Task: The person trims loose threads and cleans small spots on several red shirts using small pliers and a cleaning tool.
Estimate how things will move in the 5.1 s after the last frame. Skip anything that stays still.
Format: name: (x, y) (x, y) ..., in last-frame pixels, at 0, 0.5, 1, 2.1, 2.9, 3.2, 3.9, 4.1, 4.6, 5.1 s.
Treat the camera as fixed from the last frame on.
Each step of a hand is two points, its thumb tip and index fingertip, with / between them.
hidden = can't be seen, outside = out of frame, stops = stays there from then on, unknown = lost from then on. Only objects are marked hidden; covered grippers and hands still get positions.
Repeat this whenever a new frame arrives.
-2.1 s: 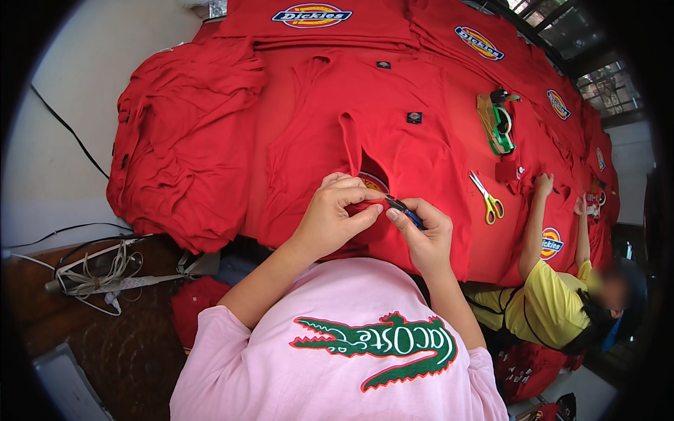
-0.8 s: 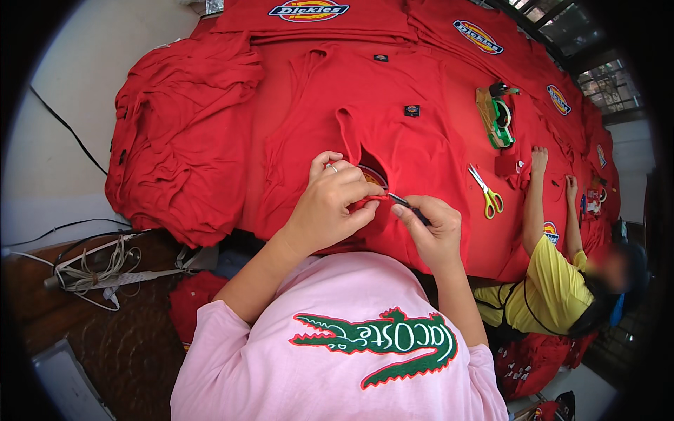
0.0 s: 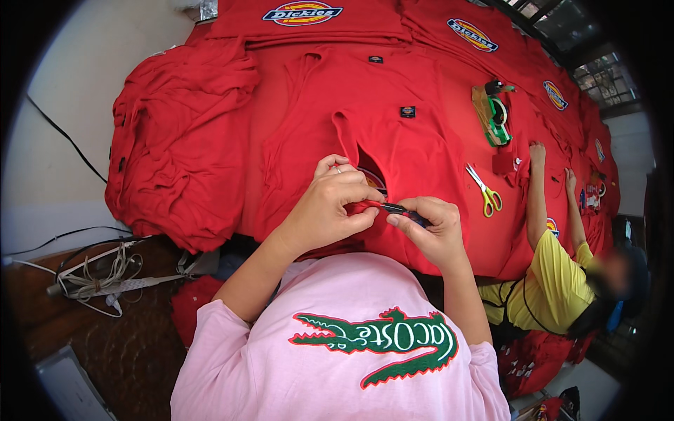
red sleeveless shirt: (384, 168) (394, 173) (402, 175) (401, 152) (374, 180) (384, 163) (348, 178) (340, 178) (339, 184) (362, 189)
blue thread snips: (409, 214) (408, 215) (454, 195) (425, 179) (448, 198) (452, 185) (429, 191) (407, 193) (407, 220) (420, 224)
left hand: (369, 212)/(377, 205) (377, 211)/(383, 202) (388, 201)/(393, 191) (401, 178)/(404, 171) (330, 147)/(334, 139) (428, 184)/(438, 178) (341, 183)/(343, 174) (341, 223)/(347, 199) (369, 213)/(380, 211) (397, 222)/(407, 217)
right hand: (393, 219)/(398, 212) (393, 214)/(400, 199) (439, 188)/(435, 186) (418, 178)/(420, 175) (438, 198)/(440, 200) (437, 185)/(441, 187) (414, 193)/(408, 191) (388, 198)/(381, 196) (400, 223)/(408, 213) (417, 233)/(424, 227)

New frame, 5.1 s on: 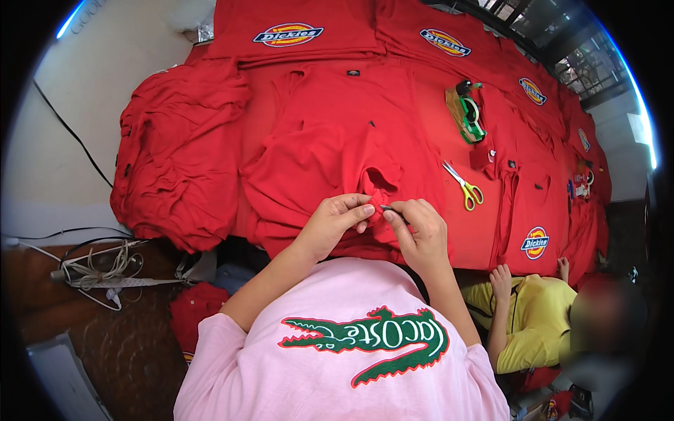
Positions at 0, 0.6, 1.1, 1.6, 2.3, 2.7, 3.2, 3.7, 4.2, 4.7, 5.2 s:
red sleeveless shirt: (337, 181) (339, 188) (350, 193) (327, 189) (336, 160) (337, 154) (346, 150) (344, 142) (346, 143) (345, 129) (338, 129)
blue thread snips: (394, 212) (394, 199) (486, 187) (547, 172) (480, 192) (448, 201) (453, 207) stops
small red squeeze bottle: (481, 158) (481, 158) (481, 158) (481, 158) (481, 158) (481, 158) (481, 158) (484, 160) (463, 154) (383, 141) (381, 145)
left hand: (370, 207)/(379, 204) (341, 193)/(340, 200) (266, 195)/(258, 185) (170, 72)/(182, 52) (260, 220)/(260, 207) (301, 210)/(305, 199) (312, 210)/(315, 209) (334, 174)/(335, 172) (339, 177)/(339, 173) (344, 166)/(351, 160) (347, 165)/(354, 160)
right hand: (388, 216)/(395, 211) (383, 202)/(377, 212) (478, 183)/(474, 185) (546, 160)/(545, 146) (432, 233)/(426, 228) (442, 200)/(451, 187) (387, 210)/(384, 200) (474, 155)/(491, 162) (455, 155)/(464, 149) (386, 151)/(372, 141) (388, 154)/(371, 143)

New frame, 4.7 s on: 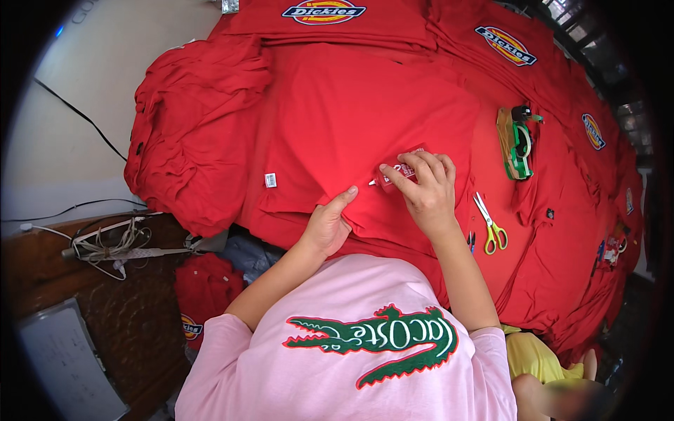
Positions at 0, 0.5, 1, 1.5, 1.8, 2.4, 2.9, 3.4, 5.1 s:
red sleeveless shirt: (363, 142) (355, 141) (360, 140) (362, 142) (380, 151) (379, 153) (376, 147) (371, 135) (378, 144)
small red squeeze bottle: (402, 171) (399, 175) (403, 177) (409, 179) (503, 178) stops
left hand: (352, 188)/(364, 178) (356, 187)/(368, 180) (352, 187)/(367, 182) (353, 189)/(365, 181) (354, 192)/(361, 180) (353, 191)/(356, 178) (332, 167)/(341, 165) (337, 156)/(355, 159) (351, 170)/(364, 173)
right hand: (406, 179)/(390, 167) (407, 183)/(388, 169) (410, 188)/(390, 174) (422, 188)/(414, 167) (496, 175)/(508, 173) (494, 190)/(518, 178) (351, 179)/(366, 188) (330, 168)/(343, 172) (328, 177)/(340, 185)

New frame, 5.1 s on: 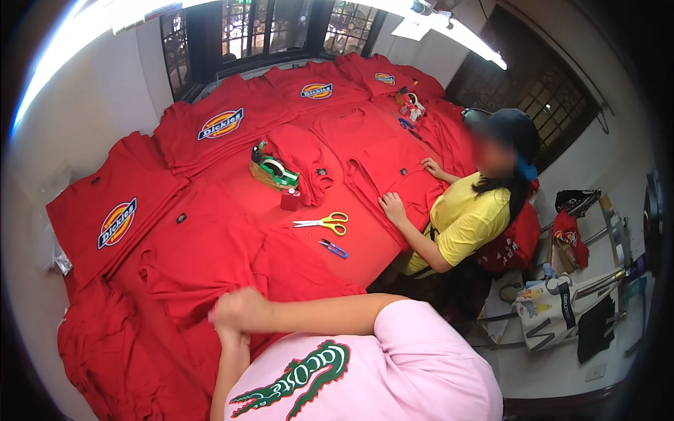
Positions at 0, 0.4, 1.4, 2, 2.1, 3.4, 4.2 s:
red sleeveless shirt: (216, 268) (207, 259) (194, 274) (205, 271) (208, 272) (202, 268) (201, 283)
left hand: (223, 299)/(231, 293) (223, 296)/(232, 287) (214, 283)/(223, 286) (228, 296)/(235, 292) (231, 301)/(237, 293) (226, 306)/(236, 299) (202, 295)/(213, 285)
right hand: (215, 314)/(225, 311) (218, 294)/(229, 297) (217, 290)/(227, 289) (218, 301)/(230, 300) (220, 318)/(228, 314) (214, 304)/(228, 303) (223, 268)/(239, 281)

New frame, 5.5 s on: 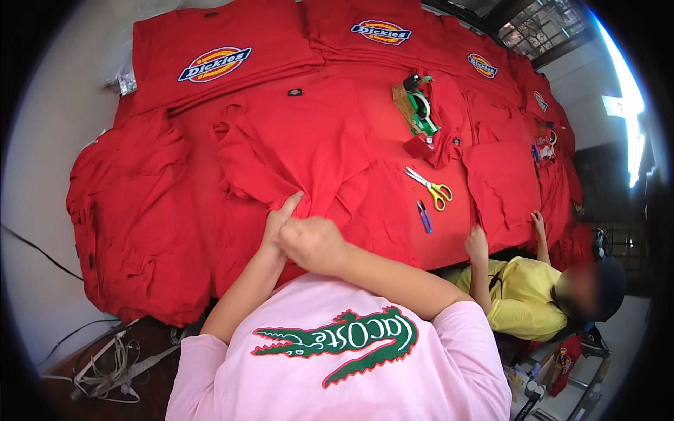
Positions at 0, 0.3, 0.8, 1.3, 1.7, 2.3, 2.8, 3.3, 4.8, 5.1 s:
left hand: (295, 194)/(304, 205) (299, 193)/(304, 211) (298, 193)/(308, 196) (279, 182)/(302, 180) (301, 195)/(306, 185) (308, 189)/(316, 201) (300, 195)/(312, 198) (267, 183)/(293, 177) (305, 194)/(313, 189) (320, 187)/(327, 185)
right hand: (284, 225)/(298, 226) (290, 218)/(305, 221) (296, 202)/(308, 205) (337, 171)/(330, 192) (327, 190)/(328, 189) (290, 217)/(311, 219) (294, 195)/(310, 200) (322, 208)/(338, 199) (367, 189)/(354, 192) (345, 182)/(342, 193)

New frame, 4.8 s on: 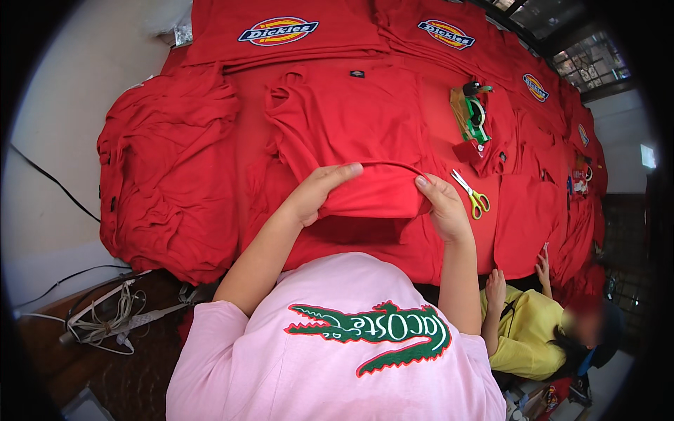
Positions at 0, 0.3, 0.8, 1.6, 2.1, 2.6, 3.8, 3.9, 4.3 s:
red sleeveless shirt: (353, 153) (349, 147) (346, 139) (344, 140) (345, 143) (345, 139) stops
left hand: (359, 172)/(365, 170) (376, 168)/(380, 168) (352, 161)/(365, 172) (355, 174)/(370, 181) (361, 162)/(372, 160) (350, 155)/(362, 162) (349, 171)/(360, 175) (348, 174)/(357, 178) (348, 175)/(357, 183)
right hand: (419, 180)/(406, 181) (400, 168)/(394, 179) (343, 183)/(362, 194) (352, 179)/(369, 183) (386, 179)/(386, 170) (347, 186)/(355, 184) (347, 177)/(352, 175) (332, 198)/(337, 196) (336, 190)/(345, 189)

